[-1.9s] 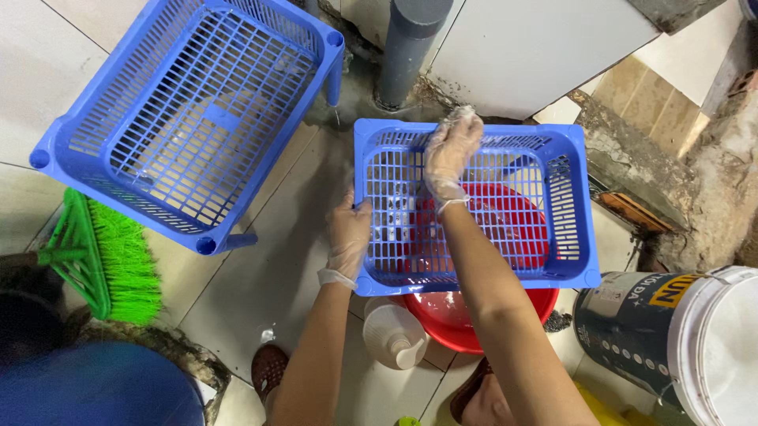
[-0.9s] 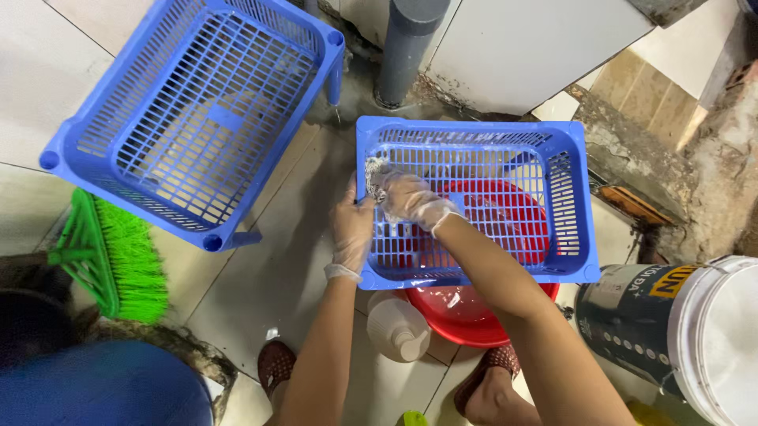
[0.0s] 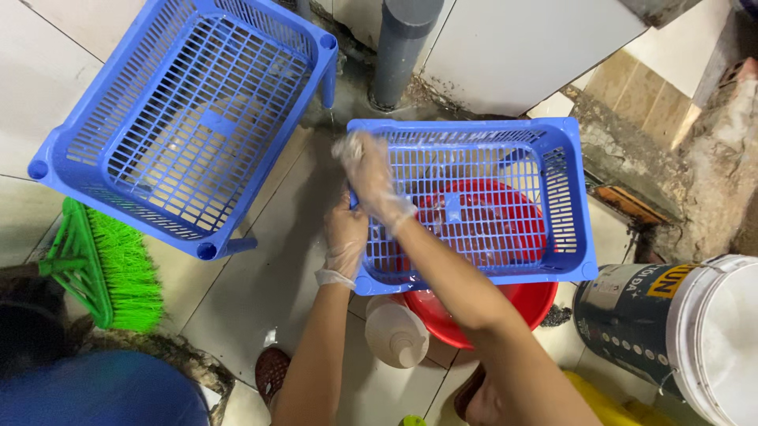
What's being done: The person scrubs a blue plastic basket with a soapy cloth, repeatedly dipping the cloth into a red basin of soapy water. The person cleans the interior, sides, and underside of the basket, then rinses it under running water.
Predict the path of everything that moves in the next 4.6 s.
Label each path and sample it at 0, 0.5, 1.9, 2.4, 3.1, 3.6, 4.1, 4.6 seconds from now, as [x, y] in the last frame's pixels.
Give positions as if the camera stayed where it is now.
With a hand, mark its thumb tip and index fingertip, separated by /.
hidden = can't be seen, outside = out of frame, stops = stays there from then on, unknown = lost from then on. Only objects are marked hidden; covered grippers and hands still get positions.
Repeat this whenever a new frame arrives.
white soapy scrubbing cloth: [351, 149] [366, 98] [355, 248] [388, 223] [372, 248] [369, 247] [377, 233] [376, 226]
left hand: [359, 205]/[349, 182] [367, 201]/[352, 176] [352, 198]/[360, 184] [358, 204]/[359, 196] [359, 202]/[348, 195] [350, 200]/[355, 196] stops
right hand: [352, 156]/[358, 137] [369, 98]/[371, 93] [355, 257]/[344, 245] [385, 215]/[378, 216] [369, 228]/[368, 231] [365, 225]/[357, 225] [376, 218]/[372, 211] [386, 234]/[381, 217]

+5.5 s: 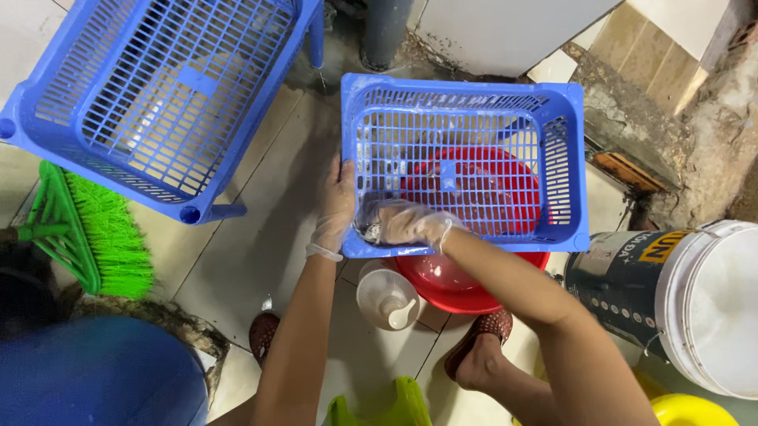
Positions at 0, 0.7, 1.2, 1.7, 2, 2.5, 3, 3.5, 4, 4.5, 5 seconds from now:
blue plastic basket: [463, 166] [464, 174] [463, 169] [462, 180] [461, 181] [433, 182] [413, 180] [404, 182] [398, 184] stops
white soapy scrubbing cloth: [372, 225] [380, 213] [462, 140] [425, 128] [502, 137] [499, 137] [487, 146] [490, 154] [490, 145] [479, 151] [456, 158]
left hand: [349, 166]/[346, 153] [356, 173]/[336, 137] [352, 174]/[331, 133] [350, 175]/[331, 134] [353, 174]/[334, 131] [324, 171]/[306, 140] [465, 176]/[461, 136] [493, 187]/[502, 172] [487, 166]/[493, 147] [470, 171]/[487, 148] [487, 210]/[485, 199]
right hand: [388, 237]/[373, 214] [389, 220]/[379, 210] [483, 163]/[478, 141] [431, 144]/[426, 129] [496, 140]/[511, 131] [488, 141]/[498, 131] [535, 135]/[558, 98] [525, 150]/[548, 119] [523, 152]/[545, 120] [520, 153]/[541, 125] [517, 151]/[538, 123]

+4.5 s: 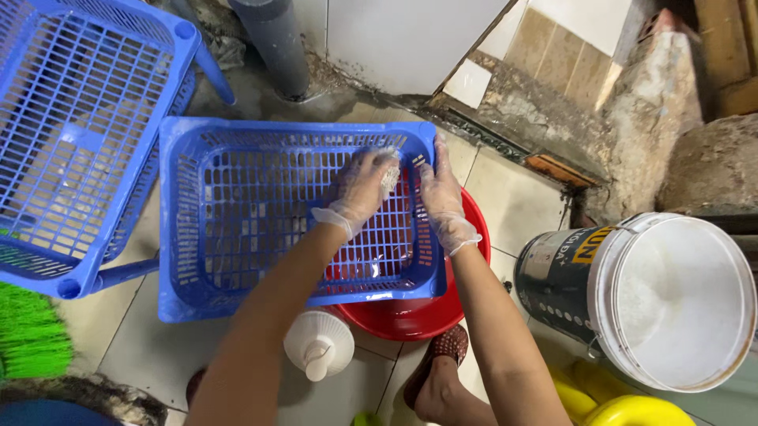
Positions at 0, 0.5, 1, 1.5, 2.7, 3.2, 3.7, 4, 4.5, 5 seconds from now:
white soapy scrubbing cloth: [386, 169] [370, 177] [380, 178] [371, 176] [387, 170] [394, 208] [396, 217] [395, 202] [401, 232] [388, 164]
left hand: [381, 190]/[394, 165] [409, 227]/[407, 216] [388, 234]/[384, 229] [398, 222]/[402, 217] [395, 181]/[394, 164] [403, 216]/[408, 212] [407, 225]/[413, 225] [406, 203]/[405, 211] [410, 236]/[415, 232] [388, 185]/[396, 168]

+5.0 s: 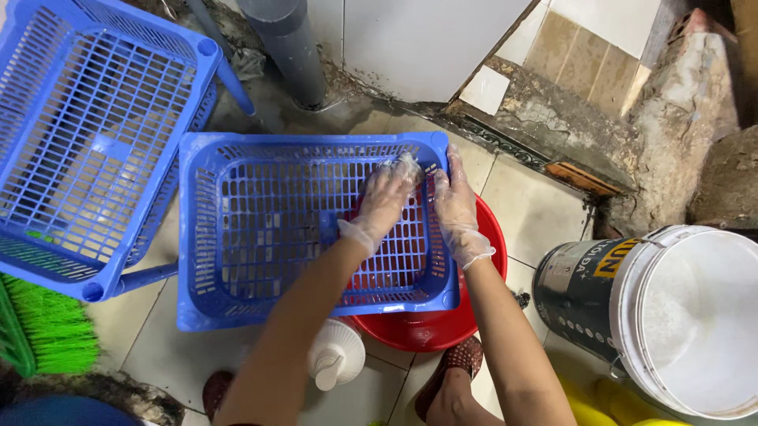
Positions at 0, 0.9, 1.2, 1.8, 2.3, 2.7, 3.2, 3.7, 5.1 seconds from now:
white soapy scrubbing cloth: [405, 169] [406, 224] [401, 204] [405, 203] [365, 171] [409, 254] [389, 203] [395, 194] [417, 256]
left hand: [405, 190]/[413, 173] [411, 235]/[412, 235] [403, 209]/[405, 220] [401, 210]/[403, 194] [356, 162]/[357, 158] [395, 264]/[404, 250] [386, 224]/[388, 211] [391, 223]/[407, 190] [398, 264]/[422, 254]

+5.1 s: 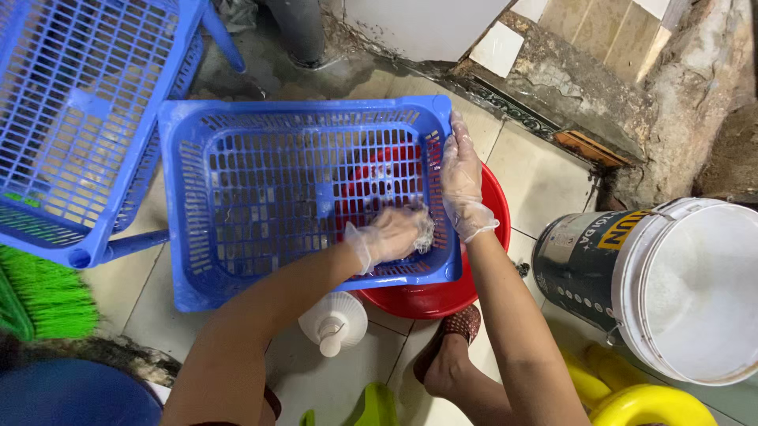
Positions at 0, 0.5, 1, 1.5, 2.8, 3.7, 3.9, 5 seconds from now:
blue plastic basket: [311, 199] [306, 203] [311, 201] [309, 200] [303, 206] [309, 205] [312, 217] [298, 200]
white soapy scrubbing cloth: [420, 228] [413, 135] [416, 189] [409, 146] [397, 160] [376, 161] [384, 201] [413, 133]
left hand: [401, 236]/[426, 227] [409, 148]/[414, 122] [421, 202]/[422, 194] [413, 161]/[415, 148] [392, 162]/[404, 146] [366, 177]/[373, 167] [379, 223]/[388, 209] [409, 136]/[399, 114]
right hand: [451, 142]/[451, 116] [450, 139]/[454, 113] [450, 138]/[455, 113] [448, 139]/[452, 113] [445, 138]/[449, 112] [442, 139]/[447, 114] [447, 149]/[449, 130] [446, 211]/[442, 196]

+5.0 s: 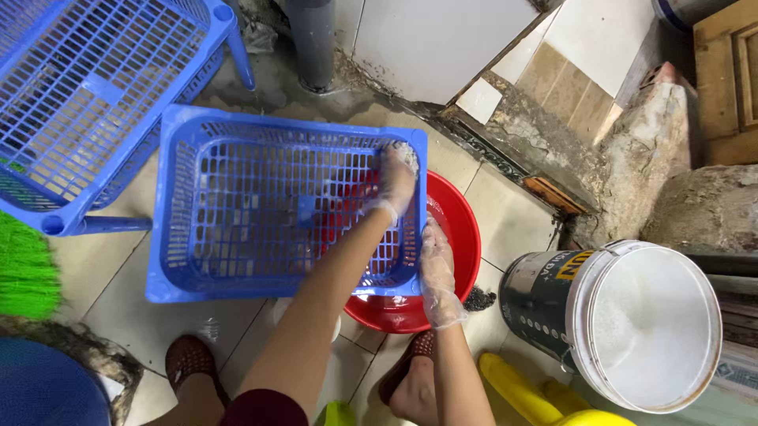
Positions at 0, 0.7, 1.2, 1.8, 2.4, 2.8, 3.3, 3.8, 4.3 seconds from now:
blue plastic basket: [293, 205] [301, 202] [304, 204] [302, 199] [308, 193] stops
white soapy scrubbing cloth: [403, 159] [405, 174] [416, 215] [412, 209] [437, 171] [428, 183] [427, 247] [427, 173] [420, 205]
left hand: [399, 160]/[391, 141] [407, 177]/[402, 157] [415, 218]/[421, 203] [417, 208]/[421, 196] [442, 167]/[440, 158] [434, 177]/[434, 170] [430, 240]/[430, 219] [432, 177]/[427, 161] [424, 196]/[424, 190]
right hand: [427, 227]/[425, 215] [433, 225]/[427, 211] [439, 219]/[434, 208] [439, 219]/[435, 206] [441, 219]/[438, 208] [440, 217]/[436, 204] [440, 220]/[435, 205] [439, 215]/[437, 201] [437, 211]/[432, 198]

